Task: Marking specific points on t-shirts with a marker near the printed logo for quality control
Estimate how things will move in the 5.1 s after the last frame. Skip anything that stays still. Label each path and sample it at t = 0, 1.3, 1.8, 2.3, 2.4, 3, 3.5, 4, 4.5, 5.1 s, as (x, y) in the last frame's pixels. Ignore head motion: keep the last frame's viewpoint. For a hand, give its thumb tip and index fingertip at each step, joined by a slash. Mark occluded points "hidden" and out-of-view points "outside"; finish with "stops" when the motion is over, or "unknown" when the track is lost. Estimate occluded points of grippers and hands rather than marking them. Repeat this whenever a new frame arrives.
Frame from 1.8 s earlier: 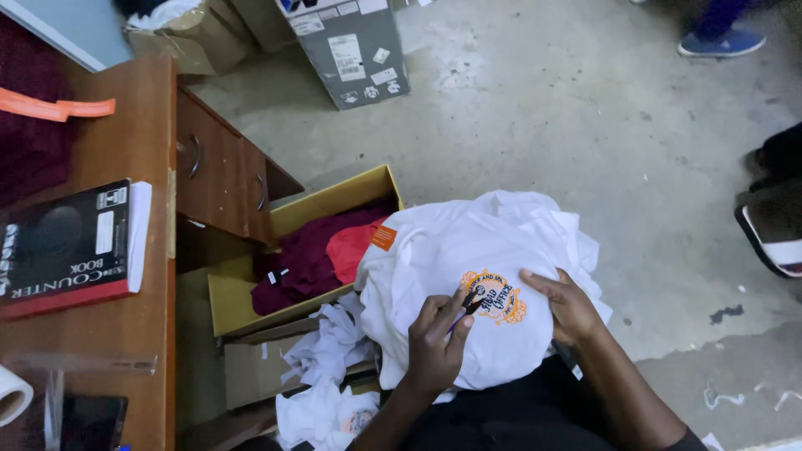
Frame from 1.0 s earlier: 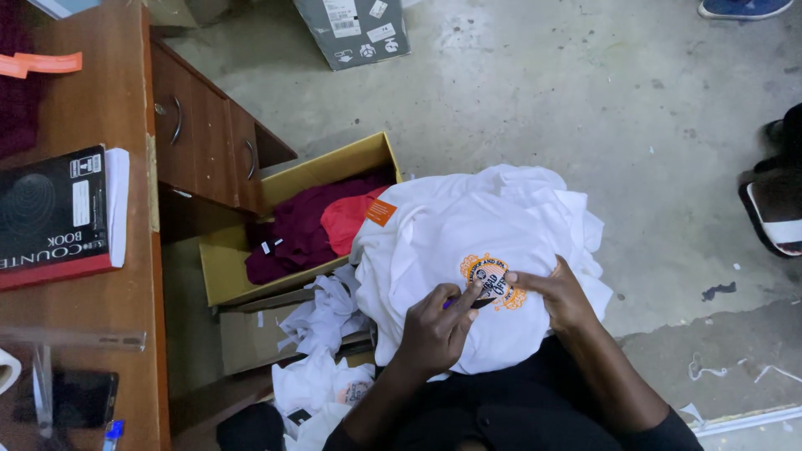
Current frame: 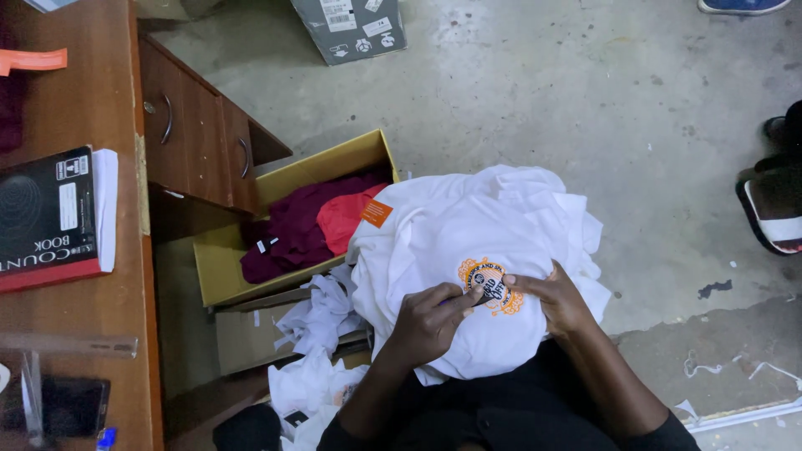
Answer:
left hand: (470, 307)/(484, 289) (466, 306)/(475, 280) (471, 302)/(482, 288) (463, 298)/(473, 283) (465, 296)/(476, 284) (474, 312)/(483, 292) (469, 308)/(486, 295) (468, 303)/(488, 293) (470, 307)/(486, 294) (462, 307)/(462, 277)
right hand: (488, 282)/(494, 262) (496, 285)/(489, 258) (498, 281)/(488, 264) (488, 286)/(488, 259) (487, 287)/(487, 259) (492, 277)/(494, 256) (492, 277)/(491, 261) (485, 277)/(487, 262) (496, 281)/(495, 263) (518, 286)/(511, 261)

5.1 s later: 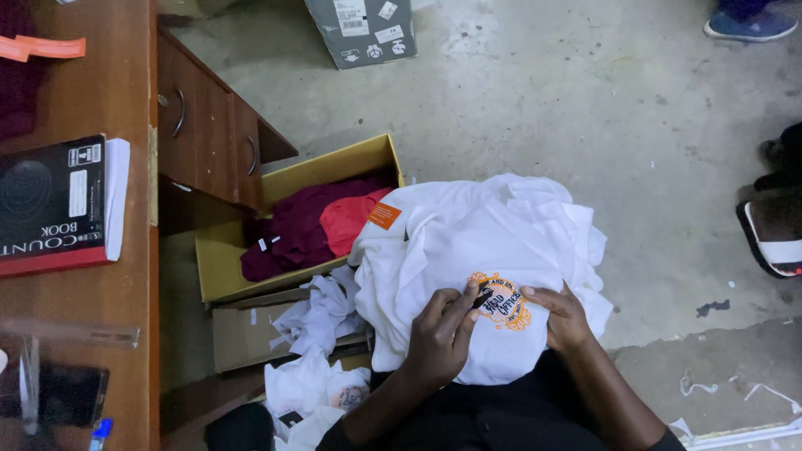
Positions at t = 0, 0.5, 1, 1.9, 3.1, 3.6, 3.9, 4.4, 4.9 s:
left hand: (472, 313)/(473, 282) (472, 311)/(472, 281) (474, 307)/(468, 279) (471, 305)/(466, 275) (480, 309)/(474, 280) (474, 303)/(476, 280) (473, 304)/(471, 281) (475, 304)/(476, 281) (486, 312)/(490, 282)
right hand: (525, 295)/(518, 270) (513, 322)/(523, 298) (519, 291)/(513, 280) (504, 311)/(506, 295) (506, 318)/(518, 291) (509, 315)/(518, 291) (510, 310)/(518, 289) (513, 297)/(528, 261) (512, 296)/(522, 258)

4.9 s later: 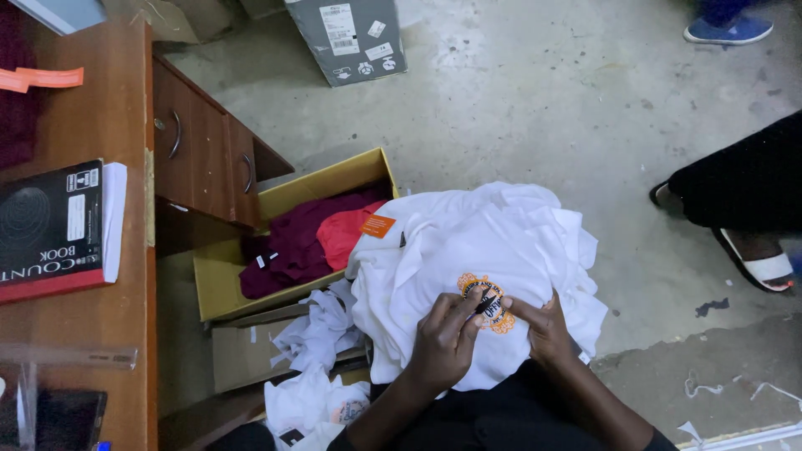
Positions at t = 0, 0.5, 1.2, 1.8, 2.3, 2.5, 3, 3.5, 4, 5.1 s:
small purple-handled thread snips: (476, 309) (474, 307) (473, 308) (471, 305) (467, 300) (462, 286) (455, 297) (446, 294) (454, 292) (451, 304)
left hand: (476, 317)/(477, 287) (474, 315)/(478, 286) (474, 315)/(477, 287) (471, 309)/(480, 286) (471, 303)/(473, 279) (464, 294)/(459, 267) (461, 306)/(464, 287) (454, 299)/(459, 279) (460, 296)/(464, 279) (459, 311)/(463, 286)
right hand: (501, 301)/(510, 263) (498, 302)/(505, 266) (500, 300)/(509, 258) (501, 299)/(505, 269) (505, 304)/(507, 267) (479, 336)/(477, 282) (523, 294)/(520, 281) (524, 295)/(522, 278) (504, 293)/(502, 269) (514, 309)/(508, 294)

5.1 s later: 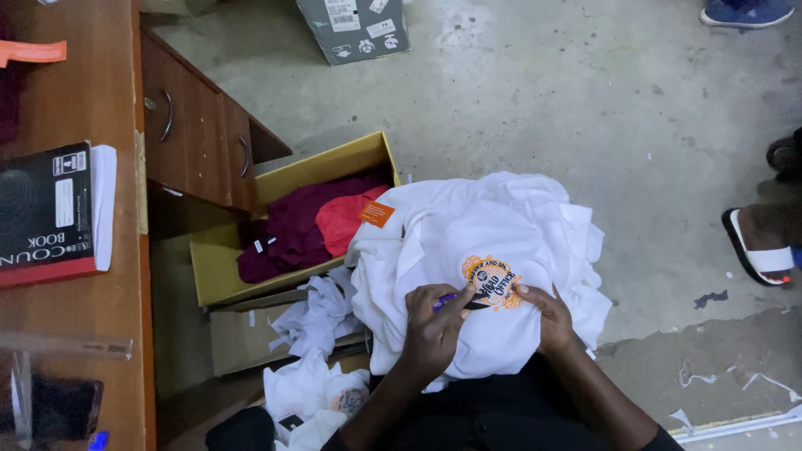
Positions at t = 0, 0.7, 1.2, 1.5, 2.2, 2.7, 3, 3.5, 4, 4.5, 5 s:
white polo shirt with orange logo: (481, 276) (482, 275) (480, 276) (481, 278) (480, 279) (465, 291) (478, 293) (431, 247) (436, 226) (442, 264) (392, 326)
small purple-handled thread snips: (457, 301) (455, 288) (452, 283) (448, 283) (454, 280) (498, 395) (404, 250) (347, 240) (299, 231) (260, 195) (296, 301)
maroon polo shirt with orange logo: (303, 214) (303, 214) (303, 214) (303, 214) (303, 214) (303, 214) (303, 214) (303, 214) (295, 216) (287, 173) (437, 242)
left hand: (465, 308)/(470, 283) (459, 294)/(471, 274) (457, 288)/(469, 278) (458, 289)/(467, 273) (456, 282)/(465, 266) (518, 417)/(545, 414) (423, 246)/(424, 230) (356, 235)/(376, 232) (296, 216)/(296, 213) (276, 190)/(276, 192) (336, 284)/(352, 289)
right hand: (518, 302)/(513, 288) (515, 301)/(496, 278) (521, 295)/(505, 290) (515, 301)/(495, 277) (513, 302)/(502, 278) (498, 319)/(496, 273) (556, 294)/(558, 287) (448, 266)/(435, 230) (410, 277)/(391, 237) (415, 241)/(405, 224) (509, 280)/(499, 239)

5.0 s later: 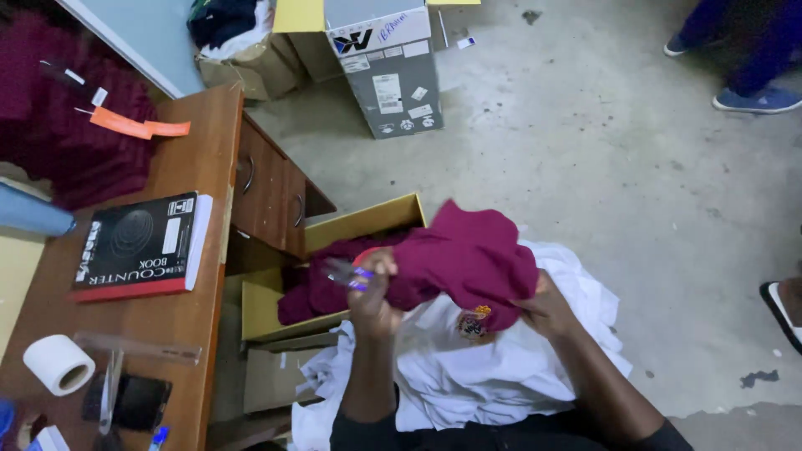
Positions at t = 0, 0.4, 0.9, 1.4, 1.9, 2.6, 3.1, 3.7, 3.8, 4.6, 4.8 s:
small purple-handled thread snips: (351, 276) (406, 315) (471, 361) (428, 305) (465, 254) (482, 326) (485, 330) (485, 329) (486, 331) (484, 324) (485, 324)
maroon polo shirt with orange logo: (461, 261) (477, 310) (482, 308) (471, 314) (484, 301) (477, 294) stops
left hand: (381, 267)/(391, 274) (409, 230)/(418, 220) (491, 358)/(511, 352) (447, 295)/(438, 282) (469, 255)/(472, 229) (492, 335)/(491, 309) (495, 335)/(492, 310) (498, 336)/(497, 313) (496, 336)/(495, 313) (498, 330)/(498, 313) (495, 329)/(495, 312)
right hand: (514, 289)/(511, 257) (537, 310)/(527, 307) (605, 324)/(610, 328) (513, 307)/(507, 311) (519, 304)/(516, 297) (517, 296)/(522, 315) (519, 294)/(521, 311) (521, 295)/(530, 315) (521, 295)/(525, 314) (523, 300)/(519, 310) (521, 297)/(517, 308)

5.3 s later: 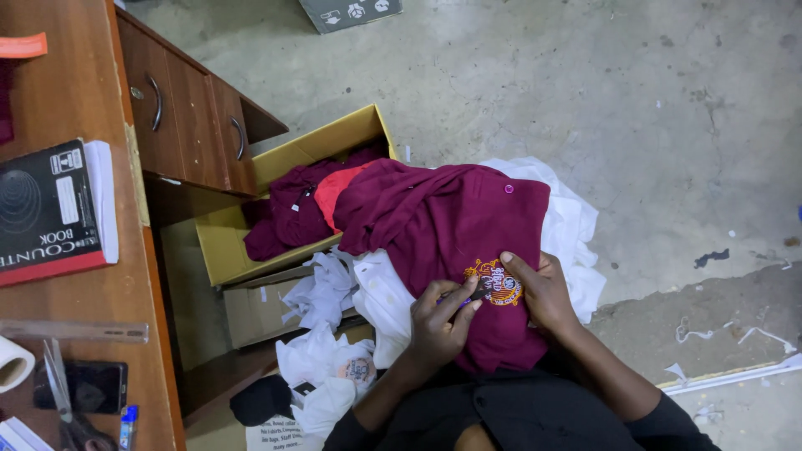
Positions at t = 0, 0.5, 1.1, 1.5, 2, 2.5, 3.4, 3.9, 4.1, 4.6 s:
left hand: (478, 298)/(476, 279) (477, 297)/(478, 275) (476, 294)/(474, 271) (474, 293)/(476, 276) (488, 308)/(487, 283) (493, 309)/(492, 286) (486, 304)/(495, 290) (488, 304)/(485, 285) stops
right hand: (504, 255)/(501, 268) (506, 254)/(504, 267) (501, 259)/(498, 271) (504, 258)/(502, 270) (514, 254)/(513, 280) (513, 253)/(507, 275) (507, 253)/(502, 272) (504, 258)/(504, 283) stops

